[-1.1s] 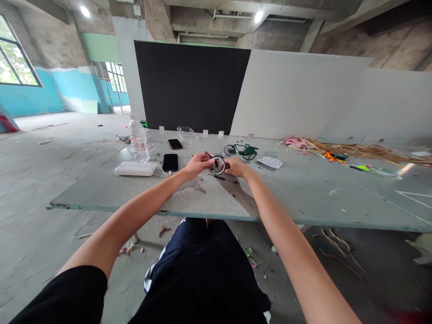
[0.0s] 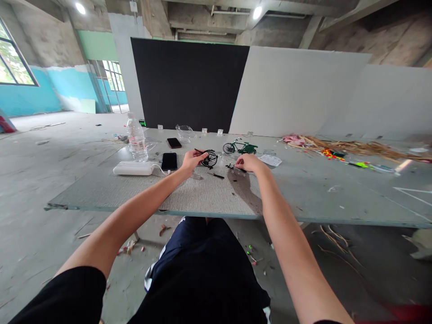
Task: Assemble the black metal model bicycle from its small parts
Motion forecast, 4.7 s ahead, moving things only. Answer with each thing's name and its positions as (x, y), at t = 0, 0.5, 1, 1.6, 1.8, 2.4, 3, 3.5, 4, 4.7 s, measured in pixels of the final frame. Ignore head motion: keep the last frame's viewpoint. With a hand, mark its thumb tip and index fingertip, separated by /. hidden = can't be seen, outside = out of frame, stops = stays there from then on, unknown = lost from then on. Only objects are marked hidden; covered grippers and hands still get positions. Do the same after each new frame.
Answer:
black spoked model wheel: (210, 158) (210, 158) (205, 179) stops
left hand: (208, 153)/(206, 153) (208, 153)/(205, 153) (209, 155)/(206, 155) (212, 158)/(208, 159) (211, 162)/(209, 162) (206, 161)/(208, 161) (204, 162)/(206, 161) (204, 161)/(206, 160) (205, 161)/(206, 160) (197, 153)/(199, 152)

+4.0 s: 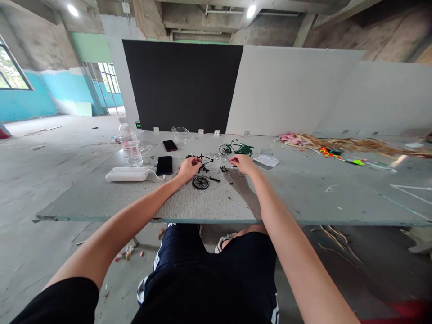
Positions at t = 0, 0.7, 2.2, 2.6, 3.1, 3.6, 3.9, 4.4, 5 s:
black model bicycle frame: (202, 162) (199, 161) (194, 163) (192, 161) (193, 162) stops
left hand: (200, 164)/(202, 163) (192, 157)/(195, 155) (189, 152)/(189, 151) (183, 148)/(185, 149) (187, 150)/(188, 150) (188, 151)/(189, 150) stops
right hand: (231, 162)/(229, 163) (225, 165)/(224, 166) (223, 158)/(225, 161) (207, 180)/(208, 175) (235, 169)/(233, 167) (230, 168)/(228, 167) (231, 170)/(230, 171) (236, 166)/(233, 166) (229, 170)/(229, 170)

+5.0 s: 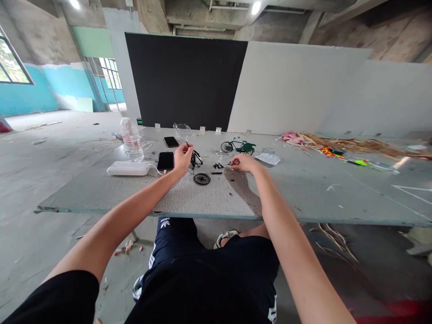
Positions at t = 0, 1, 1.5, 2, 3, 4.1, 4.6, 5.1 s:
black model bicycle frame: (196, 158) (196, 160) (188, 155) stops
black model front fork with handlebar: hidden hidden (204, 159) (206, 166) (206, 169) stops
left hand: (192, 147)/(193, 147) (201, 154)/(202, 154) (207, 160)/(205, 151) (212, 167)/(213, 164) (209, 160)/(209, 160) stops
right hand: (231, 167)/(231, 166) (232, 160)/(230, 161) (228, 171)/(227, 170) (229, 171)/(228, 171) (228, 169)/(230, 171) (211, 156)/(215, 155) stops

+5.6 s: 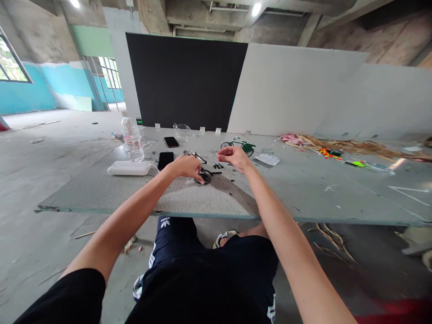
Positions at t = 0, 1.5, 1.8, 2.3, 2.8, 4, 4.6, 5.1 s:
black spoked model wheel: (204, 177) (209, 181) (210, 179) (212, 181) stops
black model front fork with handlebar: (203, 170) (211, 174) (212, 169) (208, 159) (207, 158) (209, 165) (207, 171) (206, 176)
left hand: (204, 184)/(197, 175) (210, 174)/(214, 175) (211, 170)/(210, 172) (209, 161)/(208, 162) (209, 160)/(208, 161) (210, 169)/(212, 167) (203, 172)/(205, 174) (209, 185)/(211, 177)
right hand: (217, 157)/(219, 155) (219, 173)/(217, 170) (219, 175)/(217, 173) (217, 166)/(216, 163) (215, 165)/(215, 161) (222, 175)/(217, 170) (220, 180)/(215, 174) (219, 181)/(213, 175)

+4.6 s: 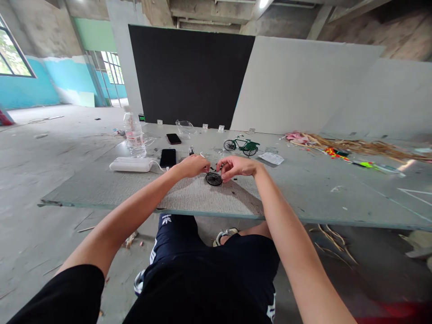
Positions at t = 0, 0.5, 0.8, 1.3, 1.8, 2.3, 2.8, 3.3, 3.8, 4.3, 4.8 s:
black spoked model wheel: (214, 179) (214, 182) (213, 179) (211, 175) (211, 176) (210, 173) (212, 165) (213, 162) (214, 161) (211, 154) (213, 154)
black model front fork with handlebar: (210, 169) (208, 173) (208, 175) (206, 171) (206, 172) (205, 170) (208, 162) (209, 158) (209, 157) (206, 152) (207, 153)
left hand: (206, 170)/(207, 172) (212, 183)/(213, 175) (212, 189)/(212, 173) (207, 178)/(207, 171) (206, 170)/(207, 173) (206, 171)/(207, 172) (210, 166)/(210, 164) (212, 164)/(213, 155) (213, 164)/(212, 155) (211, 157)/(210, 151) (212, 158)/(212, 152)
right hand: (223, 178)/(218, 172) (222, 179)/(216, 173) (223, 178)/(217, 172) (221, 177)/(217, 171) (220, 177)/(216, 171) (219, 170)/(216, 164) (217, 168)/(216, 162) (221, 162)/(220, 157) (222, 161)/(221, 155) (216, 163)/(223, 157) (215, 161)/(223, 157)

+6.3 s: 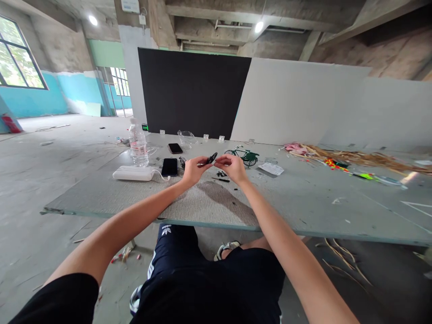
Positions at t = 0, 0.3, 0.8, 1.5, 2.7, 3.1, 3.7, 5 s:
left hand: (212, 165)/(211, 163) (213, 165)/(211, 161) (212, 164)/(211, 161) (214, 163)/(209, 163) (213, 165)/(213, 162) (212, 165)/(214, 162) (212, 163)/(212, 161) (210, 155)/(208, 158)
right hand: (213, 163)/(217, 162) (215, 162)/(218, 162) (214, 162)/(216, 159) (214, 161)/(217, 160) (214, 161)/(220, 162) (215, 161)/(223, 163) (216, 160)/(221, 150) (216, 164)/(212, 165)

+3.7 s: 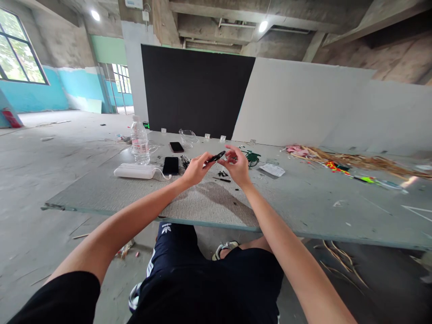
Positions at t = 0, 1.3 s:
right hand: (218, 160)/(223, 149) (218, 164)/(214, 164)

